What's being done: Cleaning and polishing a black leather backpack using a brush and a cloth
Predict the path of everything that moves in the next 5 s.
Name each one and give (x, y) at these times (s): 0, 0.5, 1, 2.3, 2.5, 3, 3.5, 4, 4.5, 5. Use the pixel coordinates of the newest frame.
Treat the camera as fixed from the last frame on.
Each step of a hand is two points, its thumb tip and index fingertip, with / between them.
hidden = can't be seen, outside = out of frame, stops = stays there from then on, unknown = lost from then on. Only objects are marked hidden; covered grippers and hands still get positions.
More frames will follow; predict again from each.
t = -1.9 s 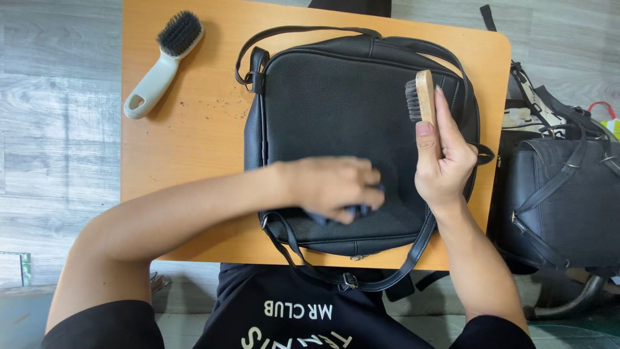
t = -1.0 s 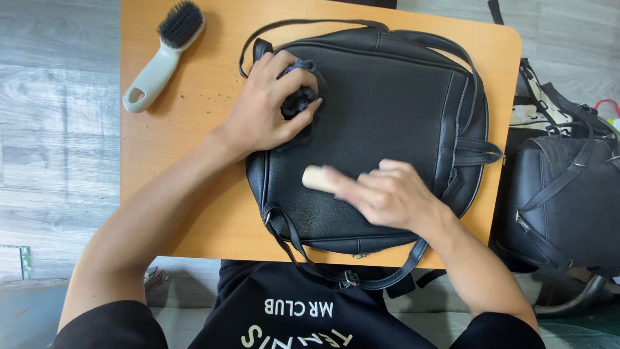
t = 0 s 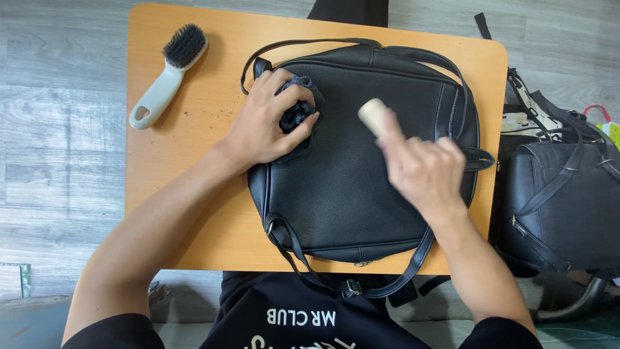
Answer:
small wooden brush: (380, 123) (429, 110) (426, 111) (410, 112) (344, 167) (324, 201) (333, 164) (371, 116) (343, 93) (334, 131)
dark blue cloth: (297, 115) (351, 225) (337, 227) (290, 135) (279, 115) (271, 113) (269, 112) (267, 113) (260, 108) (257, 107)
left hand: (315, 115)/(313, 104) (358, 234)/(382, 224) (348, 238)/(369, 223) (289, 135)/(300, 118) (296, 113)/(293, 103) (292, 110)/(285, 102) (290, 110)/(283, 101) (286, 111)/(281, 100) (280, 103)/(272, 94) (279, 104)/(274, 93)
right hand: (388, 139)/(379, 115) (434, 125)/(442, 94) (430, 127)/(439, 98) (414, 132)/(424, 101) (355, 178)/(340, 157) (335, 210)/(320, 192) (344, 178)/(333, 155) (382, 139)/(374, 104) (360, 111)/(342, 87) (347, 147)/(329, 118)

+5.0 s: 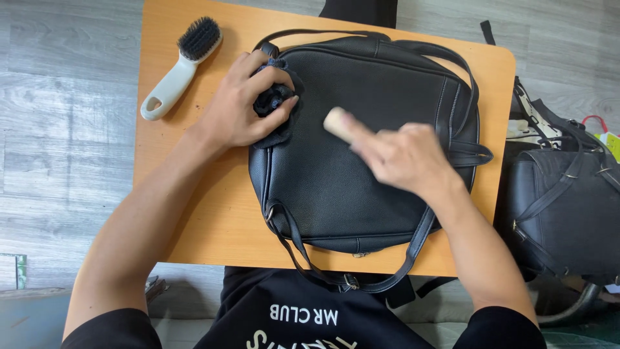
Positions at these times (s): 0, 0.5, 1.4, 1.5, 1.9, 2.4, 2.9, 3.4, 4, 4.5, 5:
small wooden brush: (347, 129) (365, 105) (371, 147) (338, 201) (413, 106) (426, 102) (366, 141) (351, 149) (384, 117) (447, 91) (462, 90)
dark blue cloth: (274, 101) (275, 100) (275, 100) (278, 100) (347, 230) (357, 218) (318, 164) (280, 96) (315, 144) (362, 144) (349, 190)
left hand: (296, 99)/(291, 88) (297, 99)/(290, 88) (296, 98)/(291, 88) (298, 99)/(293, 88) (358, 241)/(377, 235) (360, 231)/(386, 227) (326, 173)/(340, 156) (291, 96)/(300, 87) (318, 150)/(333, 132) (371, 171)/(380, 142) (350, 215)/(372, 192)
right hand: (358, 145)/(342, 115) (378, 121)/(364, 90) (373, 164)/(371, 129) (353, 216)/(331, 192) (417, 127)/(424, 95) (431, 122)/(438, 91) (377, 157)/(364, 125) (356, 162)/(339, 133) (392, 143)/(390, 112) (446, 109)/(461, 79) (459, 112)/(476, 82)

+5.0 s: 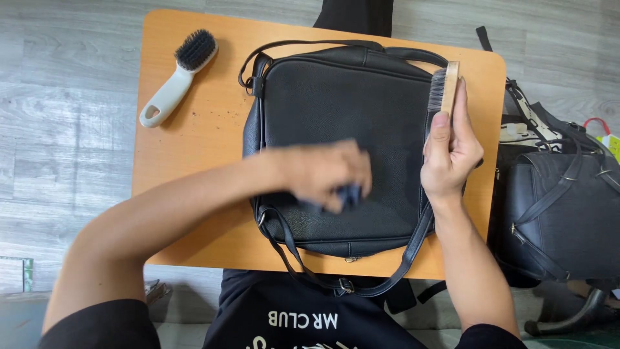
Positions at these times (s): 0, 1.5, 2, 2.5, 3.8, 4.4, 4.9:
small wooden brush: (445, 95) (446, 97) (405, 102) (337, 119) (325, 161) (399, 116) (463, 101)
dark blue cloth: (339, 194) (328, 192) (282, 123) (258, 110) (240, 97) (334, 208) (359, 209)
left hand: (341, 219)/(362, 196) (326, 206)/(353, 190) (281, 129)/(295, 106) (272, 113)/(275, 89) (263, 89)/(246, 74) (338, 214)/(364, 202) (370, 204)/(388, 195)
right hand: (443, 116)/(458, 87) (443, 116)/(461, 86) (408, 123)/(414, 89) (351, 137)/(338, 103) (344, 169)/(318, 150) (404, 138)/(407, 104) (462, 118)/(471, 91)

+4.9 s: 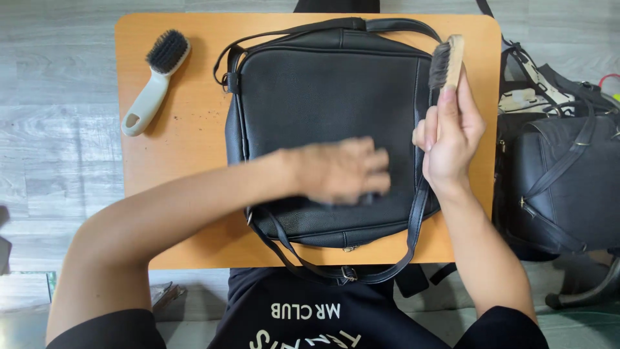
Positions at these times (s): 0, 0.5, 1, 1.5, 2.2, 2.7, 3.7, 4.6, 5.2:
small wooden brush: (448, 70) (473, 67) (475, 67) (411, 77) (374, 89) (283, 127) (302, 78) (300, 68) (329, 97)
dark blue cloth: (349, 196) (377, 134) (361, 90) (265, 124) (227, 107) (214, 107) stops
left hand: (360, 189)/(378, 179) (406, 122)/(412, 121) (389, 69)/(395, 61) (277, 122)/(275, 103) (246, 99)/(240, 82) (220, 106)/(224, 86) (233, 95)/(212, 86) (233, 95)/(214, 86) (233, 92)/(216, 83)
right hand: (448, 89)/(456, 58) (478, 81)/(462, 79) (483, 79)/(465, 99) (416, 93)/(417, 57) (382, 112)/(378, 73) (322, 132)/(268, 118) (339, 90)/(293, 68) (348, 85)/(291, 61) (342, 111)/(322, 86)

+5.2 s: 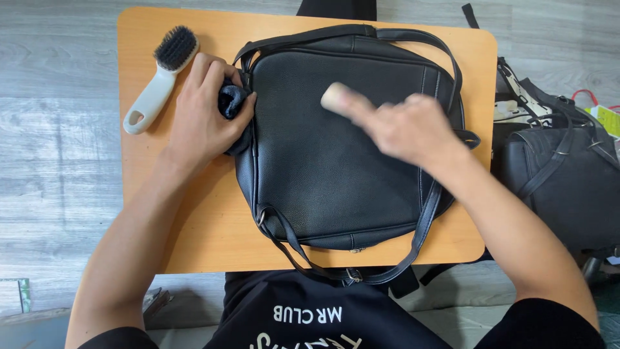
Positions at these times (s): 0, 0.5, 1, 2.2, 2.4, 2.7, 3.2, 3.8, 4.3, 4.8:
small wooden brush: (345, 103) (388, 108) (343, 143) (319, 161) (366, 92) (318, 190) (301, 192) (284, 167) (307, 153) (305, 214)
left hand: (253, 94)/(237, 84) (253, 93)/(237, 82) (254, 94)/(236, 84) (251, 96)/(233, 86) (252, 96)/(233, 85) (270, 109)/(234, 88) (276, 120)/(236, 88) (267, 114)/(241, 89) (253, 100)/(239, 86) (255, 99)/(240, 86)
right hand: (356, 117)/(339, 91) (394, 132)/(386, 91) (353, 161)/(328, 131) (349, 161)/(306, 156) (376, 111)/(357, 76) (352, 187)/(308, 181) (323, 200)/(288, 182) (316, 163)/(273, 160) (324, 165)/(300, 141) (341, 214)/(296, 211)

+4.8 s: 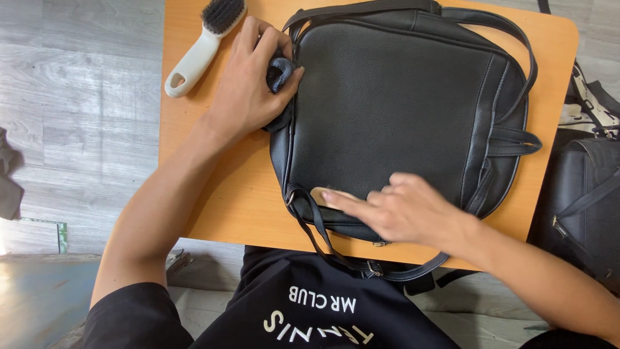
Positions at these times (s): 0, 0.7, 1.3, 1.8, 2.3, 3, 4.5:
small wooden brush: (334, 200) (360, 176) (449, 84) (487, 74) (495, 74) (600, 68) (364, 161)
dark blue cloth: (279, 80) (283, 79) (389, 199) (390, 190) (397, 188) hidden (321, 66)
left hand: (299, 72)/(287, 55) (304, 68)/(290, 55) (394, 191)/(426, 197) (411, 203)/(427, 185) (408, 185)/(432, 183) (477, 88)/(476, 83) (337, 71)/(338, 45)
right hand: (372, 205)/(325, 195) (378, 188)/(351, 165) (453, 109)/(458, 69) (483, 100)/(505, 61) (492, 100)/(514, 61) (578, 98)/(619, 68) (381, 176)/(362, 150)

